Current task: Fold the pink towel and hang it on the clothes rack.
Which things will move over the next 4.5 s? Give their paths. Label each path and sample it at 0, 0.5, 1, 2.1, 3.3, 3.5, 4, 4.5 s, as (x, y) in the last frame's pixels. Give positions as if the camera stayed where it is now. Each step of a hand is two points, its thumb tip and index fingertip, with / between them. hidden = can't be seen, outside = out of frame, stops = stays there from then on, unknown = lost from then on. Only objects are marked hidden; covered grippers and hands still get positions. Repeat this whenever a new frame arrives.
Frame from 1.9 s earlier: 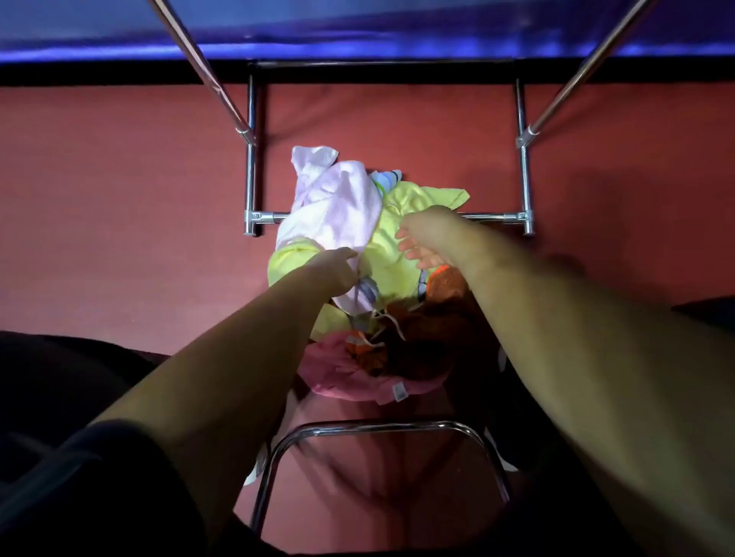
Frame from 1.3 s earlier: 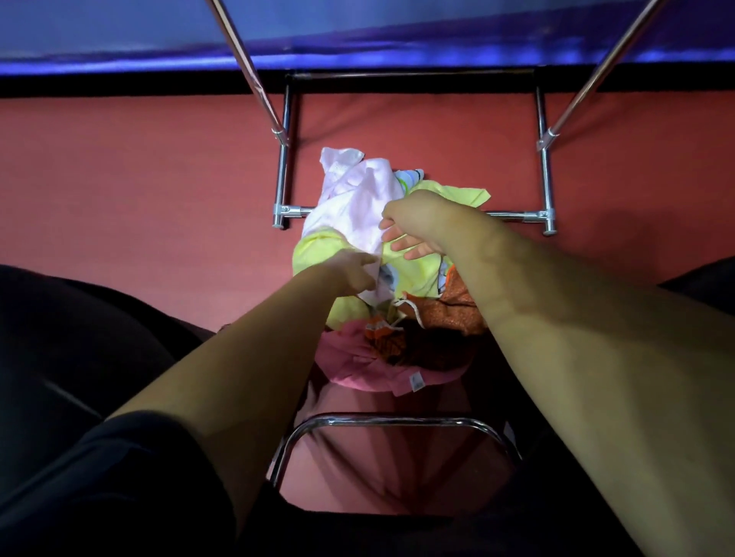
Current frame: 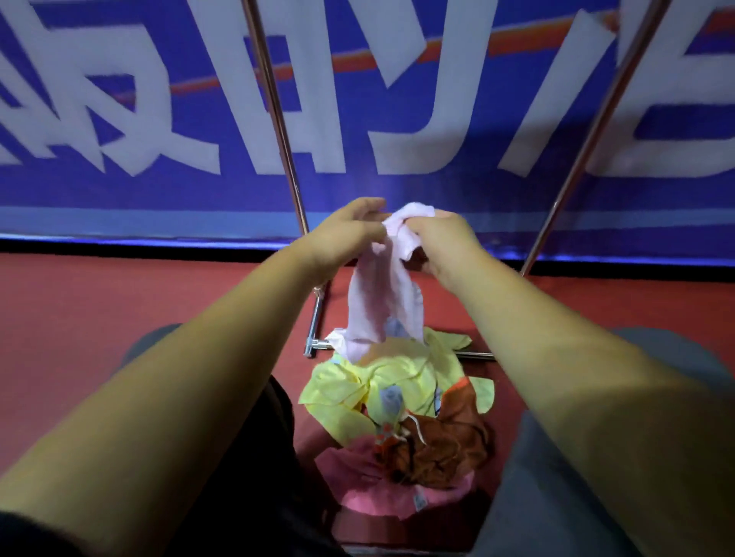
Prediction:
light pink towel: (382, 287) (394, 307) (380, 289) (395, 275) (389, 285) (391, 285) (404, 270) (388, 235)
left hand: (385, 241)/(385, 207) (388, 266)/(388, 266) (382, 204)/(375, 225) (316, 245)/(330, 245) (366, 244)/(378, 226) (368, 240)/(377, 226) (355, 238)/(352, 253) (365, 170)/(342, 167)
right hand: (406, 227)/(404, 224) (418, 233)/(412, 223) (422, 234)/(430, 215) (459, 191)/(454, 212) (399, 222)/(392, 217) (403, 216)/(398, 211) (430, 199)/(426, 193) (451, 156)/(450, 141)

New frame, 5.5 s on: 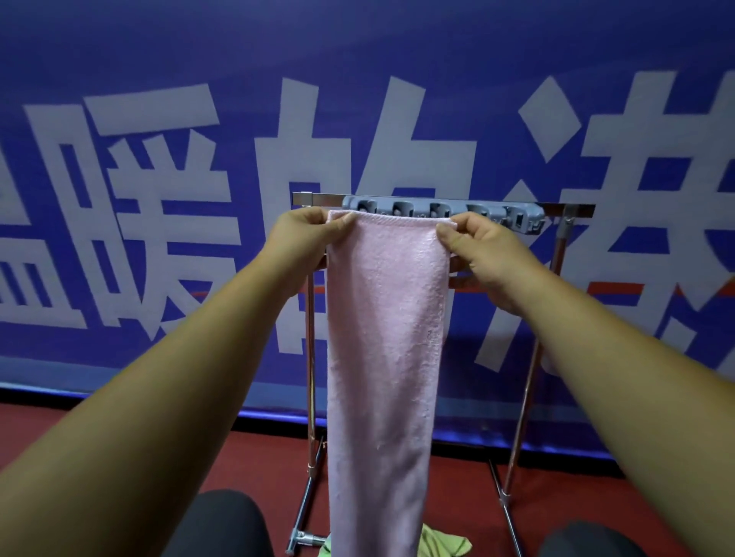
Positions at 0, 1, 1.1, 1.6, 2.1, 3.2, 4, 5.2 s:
light pink towel: (385, 379) (390, 401) (387, 410) (373, 416) (387, 376) (380, 364) (387, 387) (427, 352)
left hand: (356, 214)/(352, 225) (370, 256)/(373, 267) (378, 261)/(381, 271) (381, 296)/(404, 280) (396, 260)/(366, 253) (380, 235)/(361, 237) (370, 375)/(368, 384) (340, 408)/(332, 406)
right hand: (439, 229)/(437, 237) (407, 248)/(418, 261) (400, 256)/(411, 268) (392, 268)/(396, 273) (396, 247)/(396, 251) (390, 266)/(370, 288) (409, 324)/(403, 328) (469, 322)/(469, 325)

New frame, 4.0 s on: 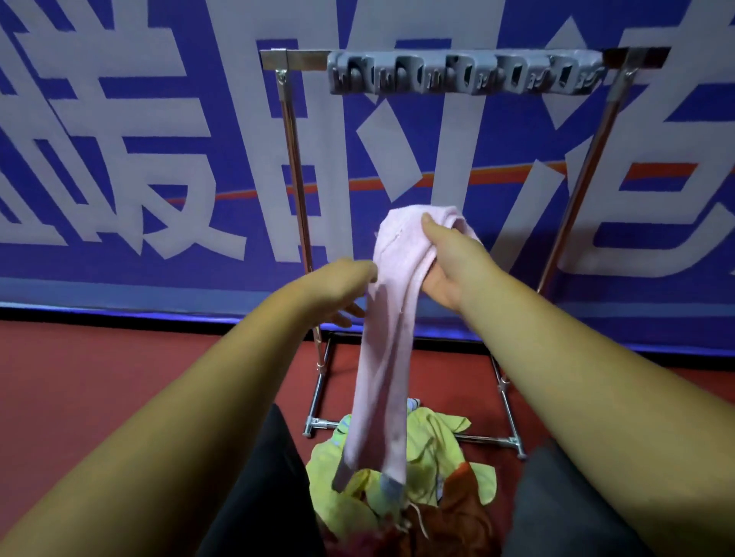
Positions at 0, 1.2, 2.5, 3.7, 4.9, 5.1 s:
light pink towel: (393, 293) (437, 254) (454, 299) (425, 282) (406, 290) (396, 275)
left hand: (373, 280)/(371, 291) (343, 316)/(334, 314) (324, 360)/(351, 366) (419, 335)/(404, 315) (382, 290)/(393, 275) (376, 279)/(378, 271)
right hand: (418, 220)/(411, 226) (489, 216)/(488, 220) (511, 280)/(509, 272) (429, 277)/(422, 274) (431, 302)/(459, 296) (426, 289)/(420, 278)

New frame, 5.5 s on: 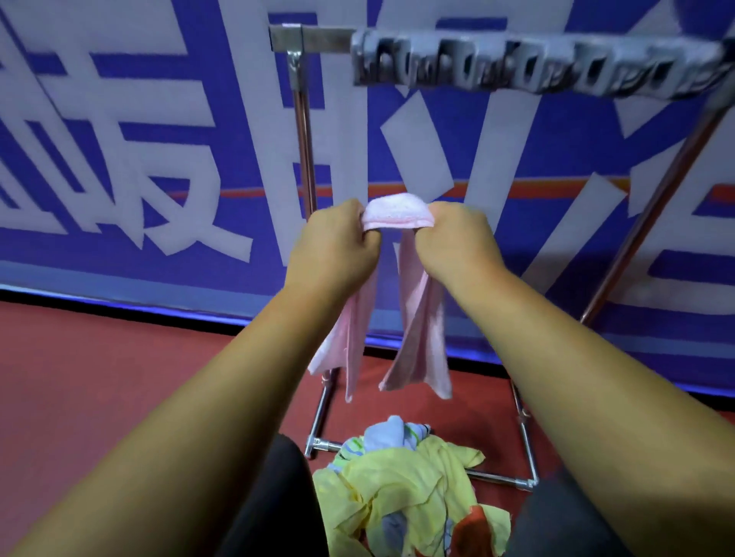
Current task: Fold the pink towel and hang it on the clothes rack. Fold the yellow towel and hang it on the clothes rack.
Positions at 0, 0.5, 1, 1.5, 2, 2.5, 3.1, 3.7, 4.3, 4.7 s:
light pink towel: (400, 218) (401, 166) (400, 194) (365, 163) (364, 183) (393, 185) (364, 164) (360, 207) stops
left hand: (366, 221)/(359, 231) (314, 27)/(322, 44) (327, 73)/(325, 90) (349, 156)/(348, 163) (344, 117)/(325, 82) (333, 51)/(350, 41) (351, 195)/(353, 192) (359, 353)/(358, 361) (385, 503)/(385, 499) (423, 512)/(422, 513)
right hand: (440, 229)/(426, 233) (418, 56)/(419, 59) (398, 105)/(403, 112) (373, 163)/(384, 172) (377, 167)/(382, 183) (411, 97)/(414, 102) (375, 187)/(381, 194) (397, 356)/(394, 353) (429, 473)/(427, 473) (435, 509)/(430, 508)

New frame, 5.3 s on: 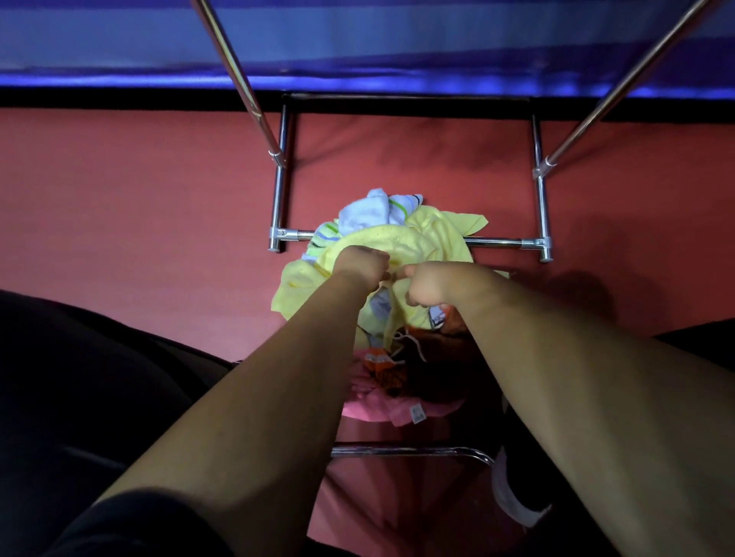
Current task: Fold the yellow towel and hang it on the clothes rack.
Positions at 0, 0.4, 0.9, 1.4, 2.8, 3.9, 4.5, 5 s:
yellow towel: (396, 247) (394, 255) (392, 262) (403, 264) (403, 421) (460, 287) (452, 277) (428, 268)
left hand: (385, 266)/(391, 263) (394, 293)/(380, 256) (384, 264)/(380, 262) (396, 213)/(380, 214) (407, 136)/(400, 93) (303, 197)/(292, 181) (383, 42)/(393, 66) (378, 88)/(426, 31)
right hand: (417, 295)/(401, 278) (426, 286)/(410, 236) (409, 251)/(389, 240) (423, 186)/(419, 196) (403, 196)/(403, 187) (452, 68)/(438, 105) (440, 56)/(433, 70) (461, 9)/(457, 17)

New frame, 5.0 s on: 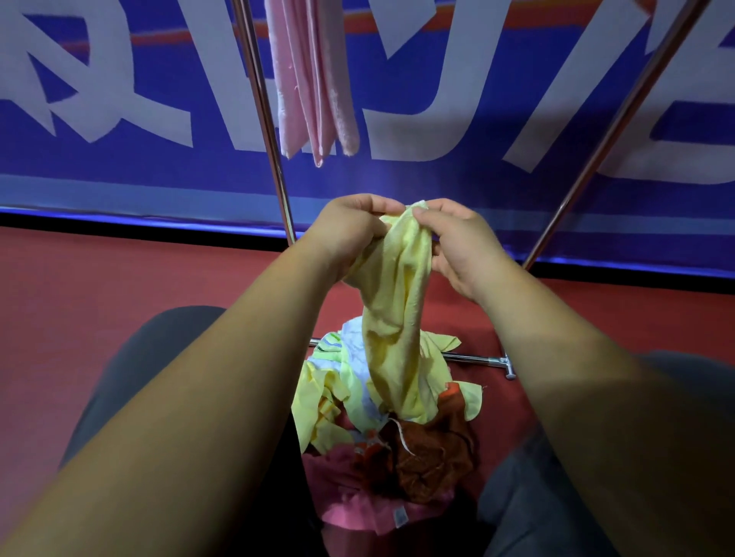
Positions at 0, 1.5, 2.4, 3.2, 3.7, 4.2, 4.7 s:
yellow towel: (396, 310) (441, 236) (445, 88) (416, 196) (422, 246) (431, 222) (420, 191)
left hand: (378, 240)/(399, 221) outside unknown
right hand: (412, 215)/(410, 217) outside unknown

